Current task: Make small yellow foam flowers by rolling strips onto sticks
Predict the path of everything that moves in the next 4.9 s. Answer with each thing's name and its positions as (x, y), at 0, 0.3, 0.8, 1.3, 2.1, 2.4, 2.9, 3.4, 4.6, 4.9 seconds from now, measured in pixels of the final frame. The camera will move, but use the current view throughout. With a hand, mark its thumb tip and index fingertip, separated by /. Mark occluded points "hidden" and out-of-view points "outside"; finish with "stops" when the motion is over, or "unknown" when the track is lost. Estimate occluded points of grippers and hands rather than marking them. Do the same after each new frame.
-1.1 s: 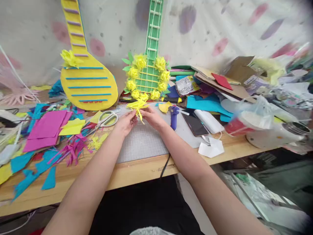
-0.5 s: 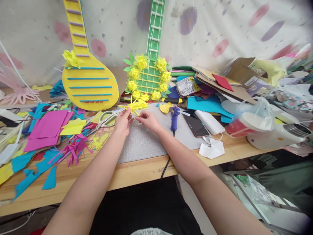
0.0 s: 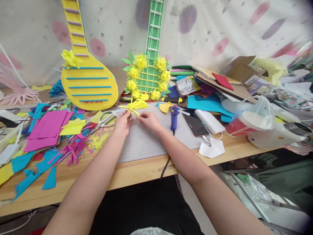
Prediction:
yellow flower piece with narrow petals: (131, 109) (130, 109) (130, 109) (129, 111) (134, 113) (136, 112) (136, 114) (135, 113) (134, 113) (133, 114)
left hand: (130, 111)/(129, 111) (130, 111)/(129, 111) (130, 108)/(129, 111) (128, 109)/(126, 113) (133, 111)/(132, 114) (141, 116)/(135, 112) (135, 116)/(135, 113) (138, 116)/(134, 111) (135, 116)/(131, 109) (136, 117)/(130, 111)
right hand: (136, 117)/(139, 121) (135, 118)/(137, 122) (135, 119)/(139, 123) (134, 118)/(139, 110) (136, 115)/(137, 116) (140, 114)/(141, 115) (139, 114)/(140, 115) (140, 113)/(140, 114) (140, 114)/(139, 116) (138, 114)/(138, 116)

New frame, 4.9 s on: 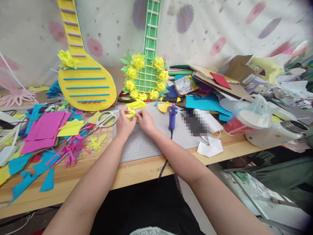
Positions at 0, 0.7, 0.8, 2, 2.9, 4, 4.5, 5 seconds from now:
left hand: (134, 117)/(128, 111) (132, 114)/(128, 110) (134, 113)/(133, 113) (131, 111)/(131, 112) (136, 113)/(135, 111) (130, 111)/(128, 110) (134, 110)/(132, 111) (132, 109)/(131, 111)
right hand: (137, 114)/(137, 116) (138, 112)/(137, 114) (139, 111)/(138, 113) (139, 109)/(143, 107) (135, 112)/(140, 106) (134, 115)/(139, 108) (135, 112)/(144, 109) (133, 114)/(141, 110)

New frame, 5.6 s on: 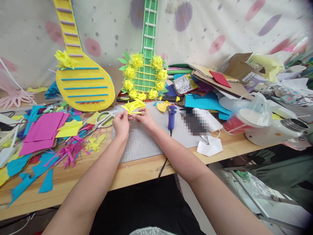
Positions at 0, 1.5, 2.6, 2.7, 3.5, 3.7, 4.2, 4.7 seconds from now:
left hand: (127, 110)/(129, 113) (129, 115)/(123, 110) (126, 112)/(120, 107) (127, 113)/(122, 108) (132, 116)/(128, 109) (129, 115)/(126, 109) (131, 117)/(131, 109) (133, 117)/(131, 111)
right hand: (131, 115)/(140, 111) (131, 115)/(138, 112) (139, 112)/(140, 112) (135, 115)/(137, 114) (140, 115)/(141, 115) stops

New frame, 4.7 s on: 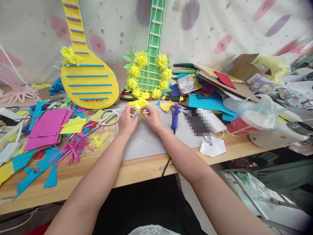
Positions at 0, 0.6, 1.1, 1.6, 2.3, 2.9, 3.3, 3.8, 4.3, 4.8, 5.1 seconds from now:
thin wooden stick: (144, 113) (144, 114) (144, 114) (144, 114) (139, 115) (138, 119) (139, 119) (144, 117) stops
left hand: (136, 115)/(135, 110) (136, 115)/(134, 109) (137, 114)/(134, 109) (137, 115)/(136, 108) (136, 113)/(130, 109) (133, 112)/(127, 108) (135, 113)/(130, 109) (136, 114)/(133, 106) (137, 115)/(135, 107) stops

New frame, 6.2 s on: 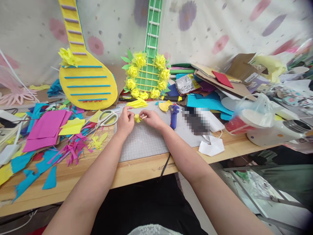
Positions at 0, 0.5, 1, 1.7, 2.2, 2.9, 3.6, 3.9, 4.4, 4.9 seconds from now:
left hand: (132, 115)/(132, 108) (136, 117)/(136, 108) (137, 116)/(135, 107) (136, 118)/(135, 107) (131, 117)/(128, 107) (136, 116)/(134, 110) (137, 114)/(135, 113) (137, 114)/(137, 115) (136, 115)/(136, 116) (135, 115)/(134, 117)
right hand: (142, 117)/(139, 117) (143, 117)/(140, 117) (147, 107)/(145, 111) (145, 108)/(145, 110) (143, 111)/(143, 113) (138, 112)/(139, 114) (137, 113)/(142, 115) (138, 112)/(142, 115) stops

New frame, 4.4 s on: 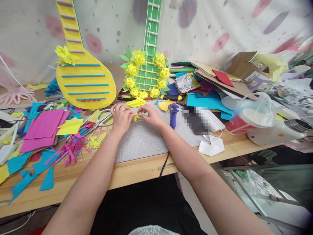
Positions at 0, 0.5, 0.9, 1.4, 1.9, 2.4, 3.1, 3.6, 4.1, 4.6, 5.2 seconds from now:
yellow flower piece with narrow petals: (136, 117) (136, 117) (134, 115) (134, 115) (133, 113) (131, 111) (129, 112) (130, 109) (127, 103) (132, 106) (136, 107)
left hand: (135, 114)/(134, 116) (134, 114)/(133, 116) (134, 114)/(134, 116) (133, 114)/(134, 114) (130, 112)/(130, 111) (131, 114)/(129, 110) (128, 112)/(125, 110) (126, 107)/(126, 108) (127, 108)/(127, 108) (131, 111)/(129, 110) (134, 111)/(132, 111)
right hand: (139, 114)/(138, 114) (138, 113)/(139, 115) (137, 114)/(139, 117) (137, 114)/(138, 118) (137, 113)/(138, 116) (136, 111)/(136, 114) (135, 113)/(135, 115) (135, 112)/(135, 114) (132, 115)/(134, 120) (138, 110)/(137, 113) (138, 112)/(140, 114)

